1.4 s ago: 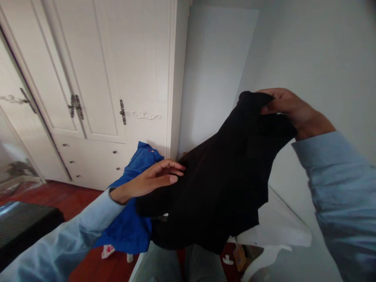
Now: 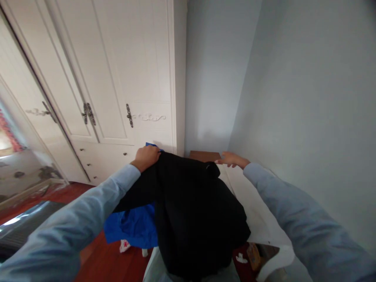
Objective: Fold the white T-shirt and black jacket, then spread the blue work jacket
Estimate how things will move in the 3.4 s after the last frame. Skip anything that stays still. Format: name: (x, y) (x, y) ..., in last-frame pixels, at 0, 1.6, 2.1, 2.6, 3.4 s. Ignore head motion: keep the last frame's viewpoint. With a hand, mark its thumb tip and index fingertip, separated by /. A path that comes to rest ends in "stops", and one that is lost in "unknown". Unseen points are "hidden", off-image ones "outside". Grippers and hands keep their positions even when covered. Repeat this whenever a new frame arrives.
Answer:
black jacket: (197, 211) (192, 220) (221, 206) (206, 198) (211, 200)
left hand: (160, 153)/(156, 154) (144, 178)/(142, 178) (147, 142)/(143, 146) (162, 158)/(161, 153) (178, 222)/(197, 200)
right hand: (216, 162)/(220, 157) (239, 255)/(233, 249) (266, 155)/(266, 157) (243, 167)/(243, 166) (252, 177)/(252, 177)

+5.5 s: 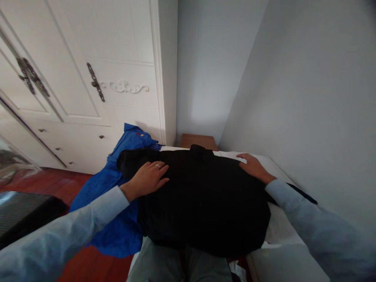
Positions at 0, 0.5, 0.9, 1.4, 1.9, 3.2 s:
black jacket: (203, 202) (188, 199) (192, 201) (194, 200) stops
left hand: (168, 178)/(169, 167) (143, 168)/(142, 159) (142, 164)/(138, 157) (186, 147)/(184, 149) (192, 144)/(191, 147) (189, 146)/(187, 146)
right hand: (240, 163)/(235, 157) (194, 148)/(196, 148) (191, 160)/(190, 158) (206, 148)/(211, 150) (208, 151)/(209, 151) (209, 148)/(209, 149)

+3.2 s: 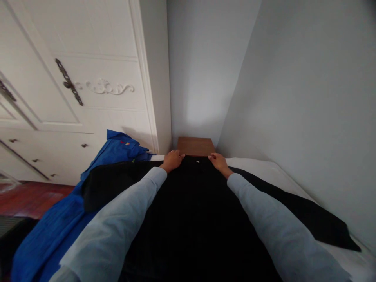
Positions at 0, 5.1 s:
black jacket: (195, 223) (206, 262)
left hand: (184, 155)/(182, 154) outside
right hand: (208, 156)/(207, 156) outside

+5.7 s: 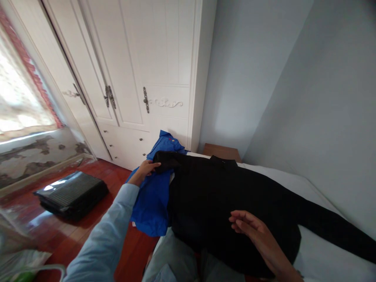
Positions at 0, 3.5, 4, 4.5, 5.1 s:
black jacket: (226, 210) hidden (214, 218) stops
right hand: (236, 218)/(231, 214) (230, 202)/(225, 192) (213, 167)/(217, 162) (215, 167)/(218, 163) (232, 173)/(232, 165)

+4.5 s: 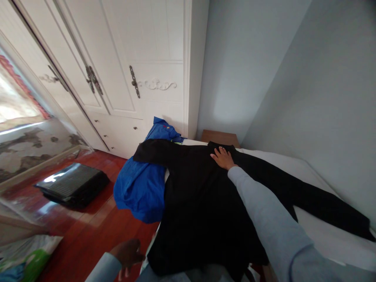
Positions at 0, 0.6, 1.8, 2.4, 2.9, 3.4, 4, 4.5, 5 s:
black jacket: (211, 205) (211, 205) (216, 198) stops
left hand: (152, 258)/(137, 261) (219, 164)/(219, 157) (216, 164)/(213, 155) stops
right hand: (212, 154)/(215, 149) (229, 159)/(230, 151) (340, 177)/(349, 182) (272, 170)/(272, 167) (246, 206)/(242, 185) (223, 190)/(221, 175) (239, 161)/(243, 152) (253, 158)/(256, 155) (296, 207)/(285, 205)

